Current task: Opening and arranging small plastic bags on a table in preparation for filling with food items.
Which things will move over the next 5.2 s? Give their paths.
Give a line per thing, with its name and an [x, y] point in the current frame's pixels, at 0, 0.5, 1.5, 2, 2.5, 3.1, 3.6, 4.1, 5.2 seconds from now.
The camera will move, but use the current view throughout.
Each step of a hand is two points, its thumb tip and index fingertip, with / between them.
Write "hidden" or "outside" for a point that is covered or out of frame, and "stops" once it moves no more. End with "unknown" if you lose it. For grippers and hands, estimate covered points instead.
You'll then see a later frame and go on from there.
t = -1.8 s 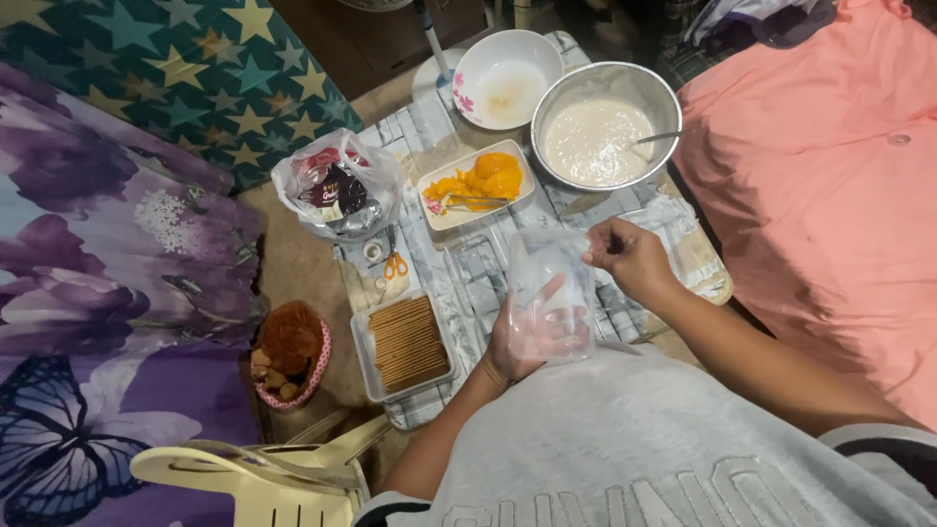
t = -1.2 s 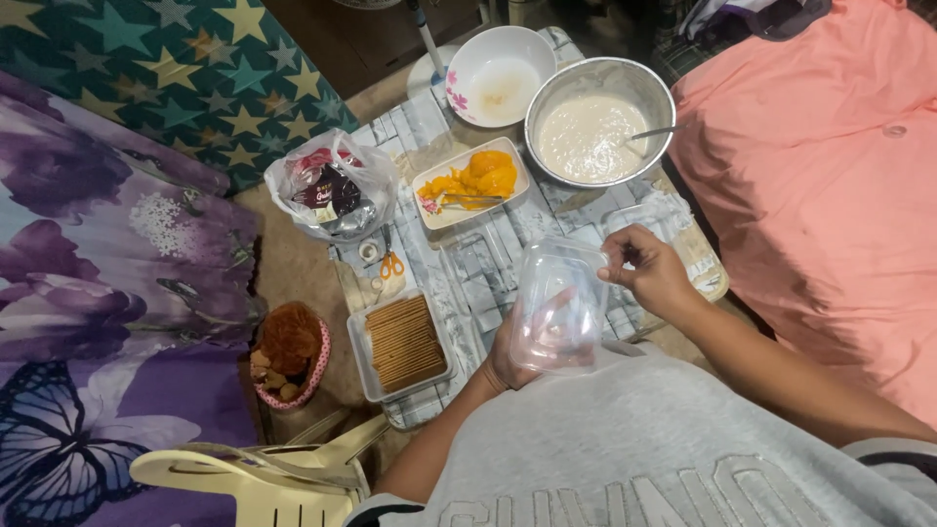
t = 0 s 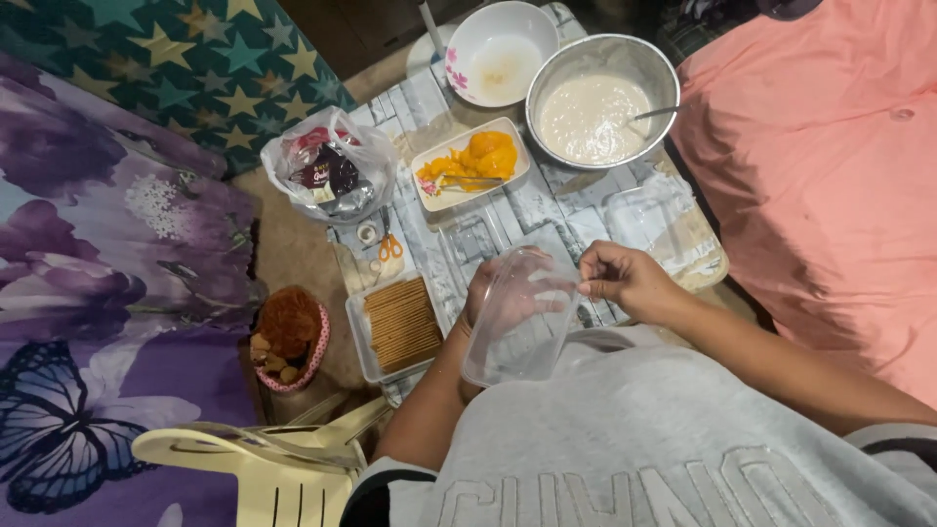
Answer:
clear plastic container: [518, 319] [525, 321] [582, 287] [596, 272] [556, 231] [532, 202] [530, 207] [536, 225] [529, 241]
clear plastic lid: [524, 315] [529, 317] [592, 280] [606, 254] [568, 190] [546, 179] [528, 160] [531, 155] [489, 116]
left hand: [499, 258]/[541, 253] [481, 247]/[525, 250] [530, 246]/[571, 234] [551, 255]/[573, 241] [512, 233]/[541, 226] [500, 197]/[535, 190] [502, 200]/[537, 198] [521, 218]/[541, 222] [587, 267]/[564, 244]
right hand: [579, 290]/[581, 280] [573, 287]/[580, 265] [625, 237]/[621, 238] [624, 228]/[631, 210] [585, 180]/[593, 168] [543, 188]/[541, 175] [549, 171]/[546, 153] [547, 154]/[557, 135] [515, 133]/[511, 121]

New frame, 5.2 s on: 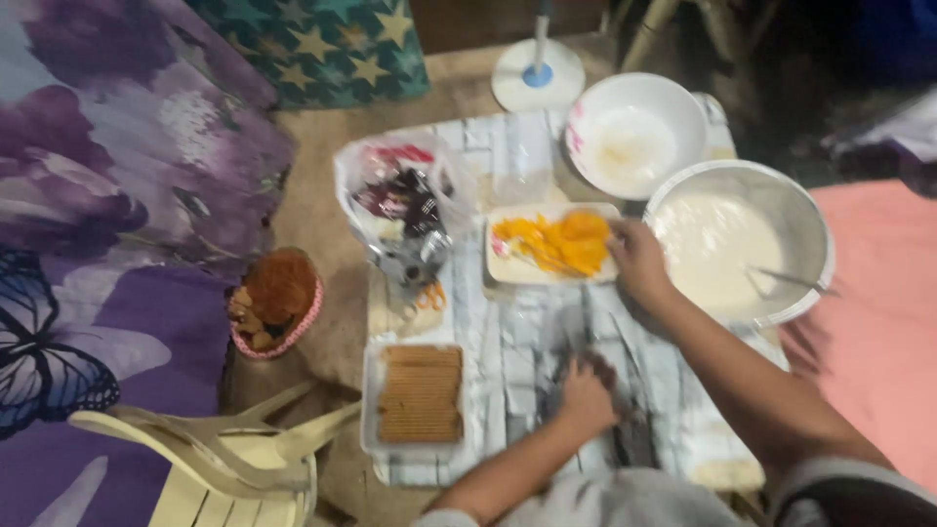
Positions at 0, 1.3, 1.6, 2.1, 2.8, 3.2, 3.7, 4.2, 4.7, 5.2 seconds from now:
clear plastic container: [577, 359] [600, 372] stops
clear plastic lid: [593, 217] [519, 153] [519, 158] [525, 142] [516, 166] stops
clear plastic container: hidden [716, 389] [714, 386] [709, 393] [719, 387] [717, 408] [726, 444] [713, 440] [730, 465] [717, 447]
clear plastic lid: hidden [719, 384] [716, 381] [711, 388] [724, 382] [731, 406] [743, 443] [725, 427] [743, 452] [728, 439]
left hand: [630, 414]/[611, 371] [535, 184]/[481, 166] [532, 182]/[484, 178] [498, 142]/[501, 138] [580, 277]/[581, 268] [732, 462]/[701, 389] [746, 496]/[704, 428] [751, 456]/[706, 443] [788, 494]/[766, 481] [772, 498]/[703, 460]
right hand: [610, 240]/[609, 224] [660, 425]/[732, 385] [662, 425]/[730, 388] [657, 429]/[727, 388] [682, 416]/[740, 379] [706, 502]/[731, 399] outside/[721, 430] [786, 489]/[755, 458] [819, 491]/[779, 487] [774, 478]/[763, 467]

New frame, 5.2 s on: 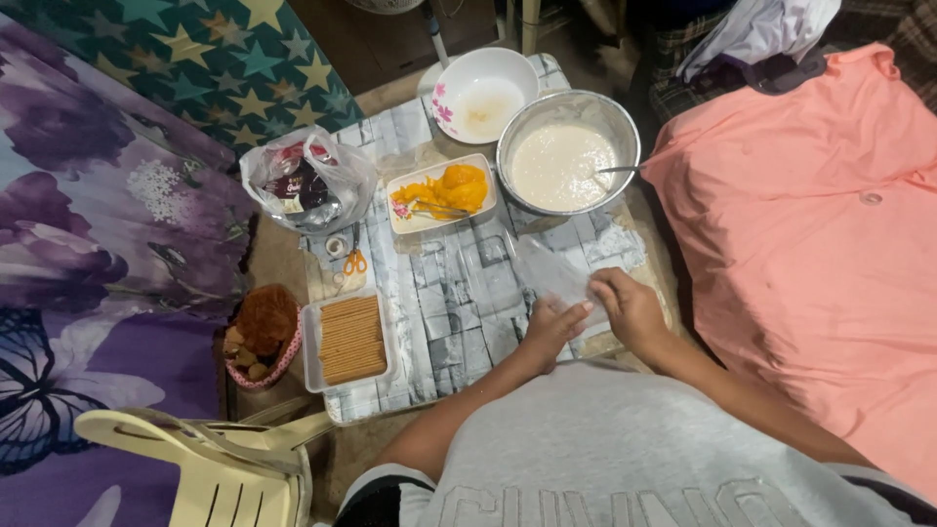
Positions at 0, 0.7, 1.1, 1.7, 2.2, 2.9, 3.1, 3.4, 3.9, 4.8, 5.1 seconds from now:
clear plastic container: [555, 278] [568, 291] [573, 294] [562, 292] [566, 298] [565, 310] [563, 313] [561, 310] [567, 309] [580, 312] [575, 310]
clear plastic lid: [561, 269] [576, 284] [583, 287] [572, 286] [579, 293] [577, 309] [577, 310] [573, 306] [577, 306] [592, 304] [587, 305]
left hand: [594, 299]/[566, 304] [601, 318]/[562, 313] [595, 321]/[567, 312] [583, 294]/[533, 270] [587, 304]/[538, 273] [581, 307]/[552, 253] [577, 307]/[550, 258] [574, 303]/[542, 269] [585, 303]/[550, 269] [600, 318]/[560, 273] [590, 314]/[553, 270]
right hand: [591, 283]/[589, 282] [600, 270]/[603, 271] [615, 274]/[623, 279] [588, 291]/[586, 275] [588, 275]/[587, 273] [570, 267]/[563, 258] [572, 270]/[568, 253] [572, 269]/[568, 261] [571, 273]/[567, 256] [588, 260]/[588, 264] [580, 255]/[579, 259]

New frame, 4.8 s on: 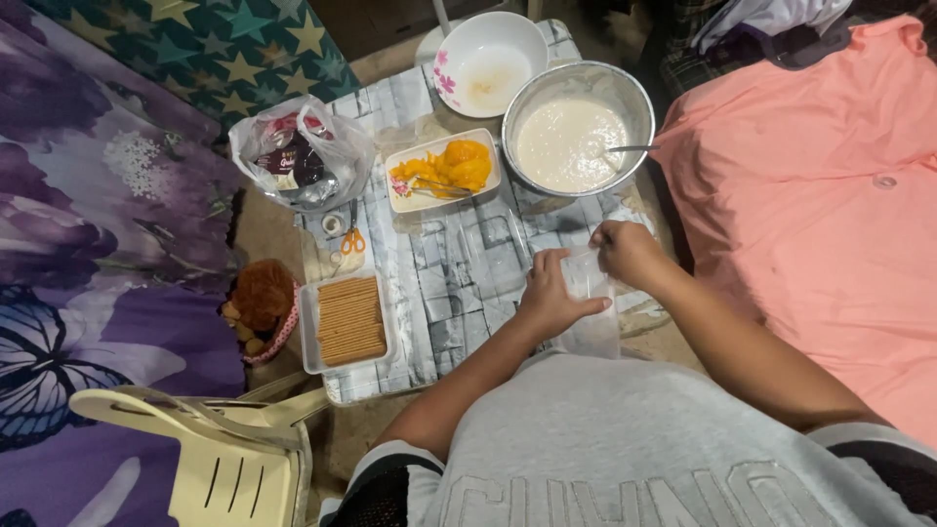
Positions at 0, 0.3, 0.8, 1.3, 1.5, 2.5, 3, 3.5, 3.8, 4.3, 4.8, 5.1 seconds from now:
clear plastic container: [587, 297] [582, 296] [579, 290] [583, 294] [585, 296] [589, 297] [533, 248] [461, 248] [440, 263] [440, 265] [451, 266] [450, 265]
clear plastic lid: [600, 290] [595, 291] [592, 286] [597, 288] [599, 289] [601, 290] [539, 233] [465, 233] [446, 247] [449, 251] [459, 252] [460, 252]
left hand: [610, 305]/[569, 257] [598, 301]/[560, 254] [594, 296]/[560, 246] [599, 298]/[563, 250] [603, 297]/[562, 250] [603, 292]/[562, 254] [487, 221]/[518, 205] [448, 239]/[493, 220] [420, 255]/[465, 253] [429, 273]/[441, 259] [452, 287]/[434, 241] [442, 285]/[436, 244]
right hand: [597, 243]/[596, 248] [590, 240]/[588, 242] [602, 263]/[597, 247] [600, 251]/[596, 245] [596, 252]/[600, 252] [596, 239]/[596, 247] [561, 310]/[562, 236] [508, 271]/[490, 247] [487, 265]/[474, 257] [494, 283]/[501, 278] [513, 270]/[505, 274] [507, 279]/[507, 279]

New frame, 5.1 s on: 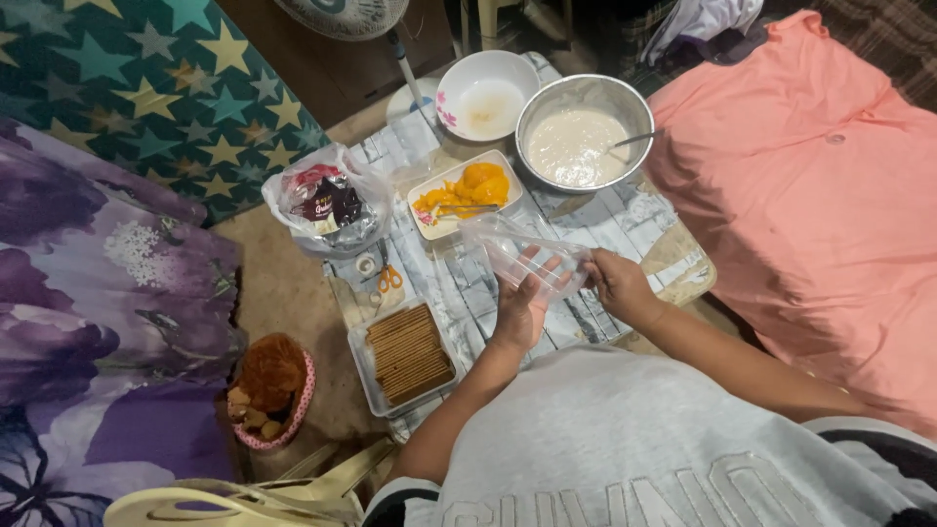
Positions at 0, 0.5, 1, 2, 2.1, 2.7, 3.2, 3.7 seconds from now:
clear plastic container: [527, 261] [525, 260] [548, 292] [555, 307] [558, 304] [615, 248] [600, 281] hidden
clear plastic lid: [534, 246] [532, 250] [558, 285] [608, 278] [622, 273] [648, 249] [469, 155] [409, 144]
left hand: [536, 273]/[509, 244] [540, 285]/[501, 238] [545, 339]/[524, 240] [526, 331]/[558, 282] [538, 329]/[574, 286] [590, 274]/[610, 274] [590, 284]/[603, 288] [448, 348]/[463, 344]
right hand: [583, 263]/[579, 265] [590, 278]/[575, 258] [593, 317]/[594, 325] [661, 287]/[667, 297] [681, 275]/[691, 286] [665, 216]/[672, 207] [482, 166]/[485, 161] [410, 162]/[402, 157]

